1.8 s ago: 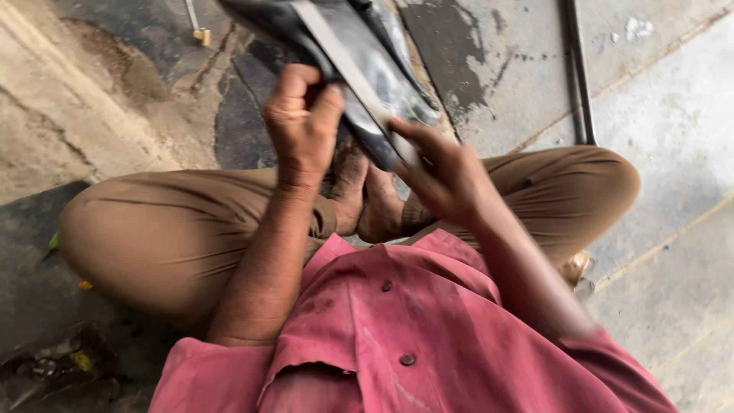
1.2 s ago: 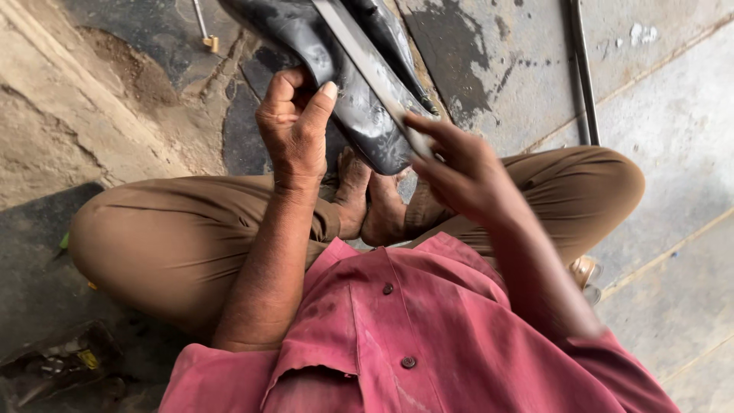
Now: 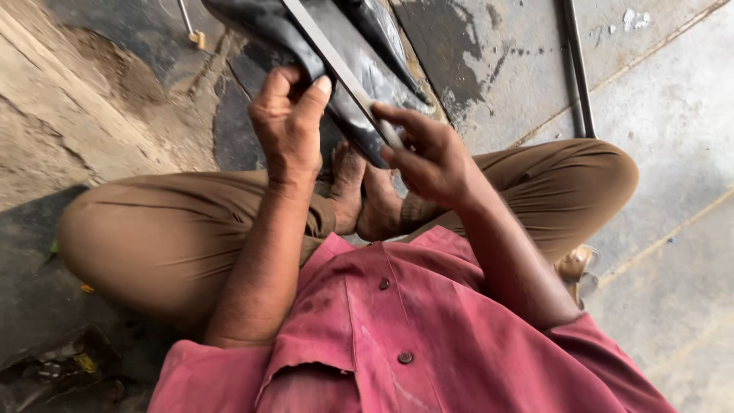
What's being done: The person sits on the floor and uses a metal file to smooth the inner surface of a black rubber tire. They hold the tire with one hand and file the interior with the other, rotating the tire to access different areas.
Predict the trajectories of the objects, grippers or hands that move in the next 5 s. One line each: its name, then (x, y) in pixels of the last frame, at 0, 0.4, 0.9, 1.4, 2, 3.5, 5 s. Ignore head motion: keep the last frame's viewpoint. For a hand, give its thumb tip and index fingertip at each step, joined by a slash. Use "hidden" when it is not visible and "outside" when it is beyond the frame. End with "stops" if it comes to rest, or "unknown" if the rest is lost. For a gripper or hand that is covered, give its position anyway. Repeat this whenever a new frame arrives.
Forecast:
flat metal file: (339, 67) (346, 78) (338, 63) (336, 51) (371, 88) (370, 88) (426, 74)
right hand: (389, 156)/(380, 110) (395, 167)/(388, 121) (387, 150)/(382, 104) (387, 142)/(378, 98) (410, 165)/(402, 121) (412, 168)/(402, 121) (452, 140)/(442, 109)

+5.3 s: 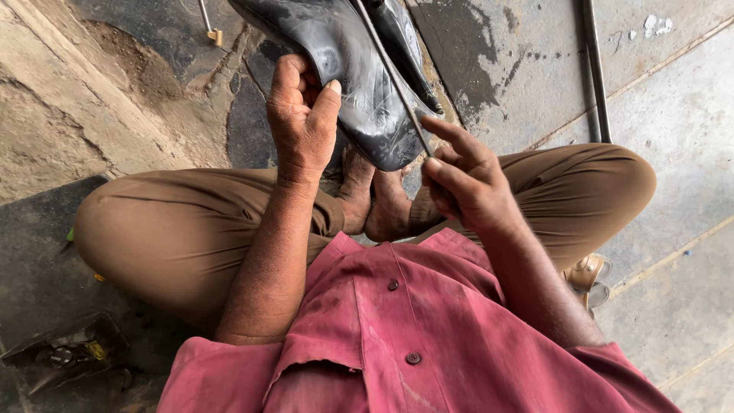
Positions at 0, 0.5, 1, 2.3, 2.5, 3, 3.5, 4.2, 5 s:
flat metal file: (395, 76) (354, 69) (359, 69) (352, 62) (387, 105) (387, 96) (370, 77) (393, 67) (390, 100)
left hand: (336, 84)/(322, 67) (336, 87)/(331, 83) (338, 88)/(330, 78) (330, 91)/(323, 79) (335, 90)/(332, 79) (336, 90)/(331, 85) (336, 86)/(333, 80) (330, 79)/(314, 60) (338, 78)/(331, 64)
right hand: (433, 160)/(426, 120) (402, 160)/(397, 116) (405, 152)/(398, 108) (402, 144)/(395, 101) (429, 172)/(417, 128) (429, 169)/(418, 123) (418, 160)/(409, 117) (432, 145)/(422, 106) (429, 171)/(419, 125)

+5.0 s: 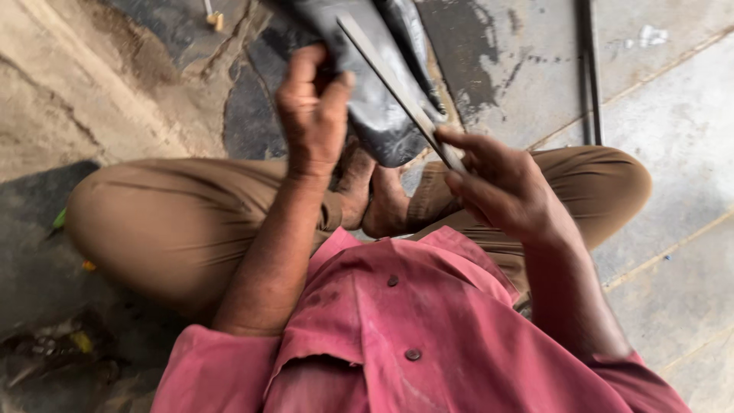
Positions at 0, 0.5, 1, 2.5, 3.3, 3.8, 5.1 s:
black rubber inner tube: (361, 48) (351, 44) (356, 40) (342, 35) stops
flat metal file: (401, 96) (393, 98) (382, 81) (357, 57) (346, 53) (345, 57) (346, 63)
left hand: (348, 73)/(341, 59) (350, 79)/(344, 60) (351, 77)/(349, 61) (332, 71)/(332, 61) (333, 73)/(322, 51) (337, 71)/(323, 59) (331, 70)/(322, 61)
right hand: (440, 169)/(430, 123) (434, 169)/(423, 125) (422, 158)/(412, 114) (407, 142)/(399, 97) (399, 141)/(388, 96) (396, 137)/(388, 91) (396, 143)/(387, 98)

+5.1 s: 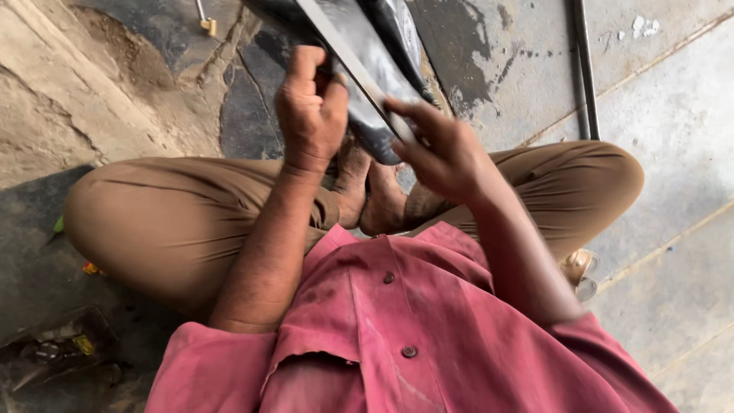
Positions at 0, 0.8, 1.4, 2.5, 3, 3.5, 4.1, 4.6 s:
black rubber inner tube: (349, 44) (359, 50) (351, 43) (370, 44) (365, 42) (364, 54) (371, 54) (363, 50)
flat metal file: (356, 67) (450, 38) (411, 13) (449, 2) (438, 24) (437, 65) (377, 79) (383, 75)
left hand: (339, 73)/(331, 64) (302, 53)/(331, 61) (323, 48)/(332, 86) (327, 31)/(325, 78) (372, 99)/(356, 88) (367, 96)/(343, 75) (360, 92)/(349, 85) (358, 92)/(350, 87)
right hand: (402, 147)/(395, 102) (421, 74)/(421, 43) (403, 61)/(397, 72) (426, 31)/(425, 42) (420, 36)/(414, 49) (456, 148)/(459, 105) (414, 167)/(414, 121) (425, 165)/(422, 124)

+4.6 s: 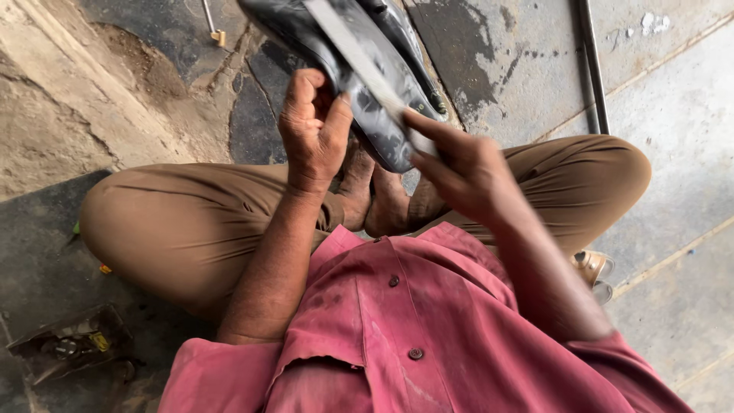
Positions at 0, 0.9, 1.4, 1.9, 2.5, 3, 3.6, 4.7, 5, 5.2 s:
black rubber inner tube: (350, 52) (351, 52) (354, 56) (351, 56) (354, 58) (356, 50) (357, 33) (341, 36) (341, 33) (342, 41)
flat metal file: (372, 76) (372, 76) (402, 99) (394, 114) (456, 87) outside (391, 60) (393, 108) (391, 82) (376, 82)
left hand: (347, 95)/(339, 90) (345, 92)/(331, 76) (347, 95)/(335, 78) (348, 98)/(339, 81) (355, 101)/(337, 72) (346, 81)/(332, 64) (361, 83)/(351, 65) (355, 83)/(347, 79) stops
right hand: (420, 163)/(415, 122) (425, 167)/(417, 125) (444, 177)/(434, 135) (439, 185)/(427, 141) (476, 178)/(482, 135) (716, 88)/outside (422, 160)/(425, 111) (433, 177)/(421, 132) (430, 162)/(420, 118) (422, 164)/(412, 121)

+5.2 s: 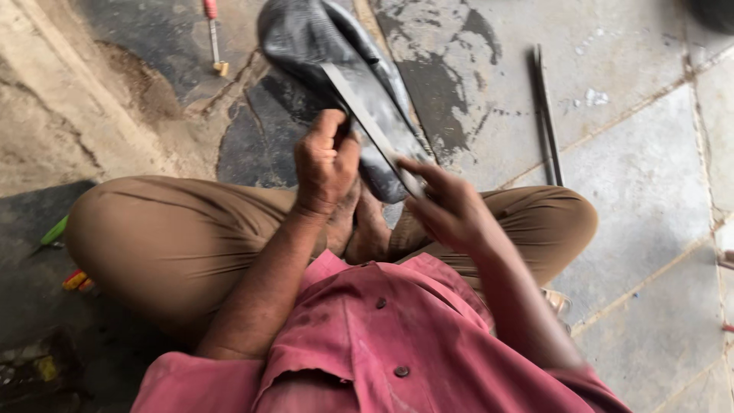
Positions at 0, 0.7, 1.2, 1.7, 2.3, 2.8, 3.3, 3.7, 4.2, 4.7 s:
flat metal file: (372, 128) (387, 142) (378, 140) (365, 129) (368, 119) (382, 136) (389, 156) (383, 141) (421, 125) (371, 123)
left hand: (352, 129)/(346, 121) (350, 137)/(344, 122) (344, 135)/(340, 125) (340, 135)/(341, 125) (333, 134)/(334, 120) (338, 135)/(329, 117) (339, 134)/(334, 122) (336, 136)/(331, 118) (341, 134)/(327, 114) (344, 128)/(331, 117)
right hand: (411, 204)/(402, 164) (423, 207)/(413, 169) (412, 203)/(401, 167) (401, 197)/(394, 161) (403, 189)/(393, 154) (418, 202)/(408, 165) (423, 212)/(412, 174) (419, 206)/(406, 169) (446, 189)/(437, 147) (412, 214)/(406, 171)

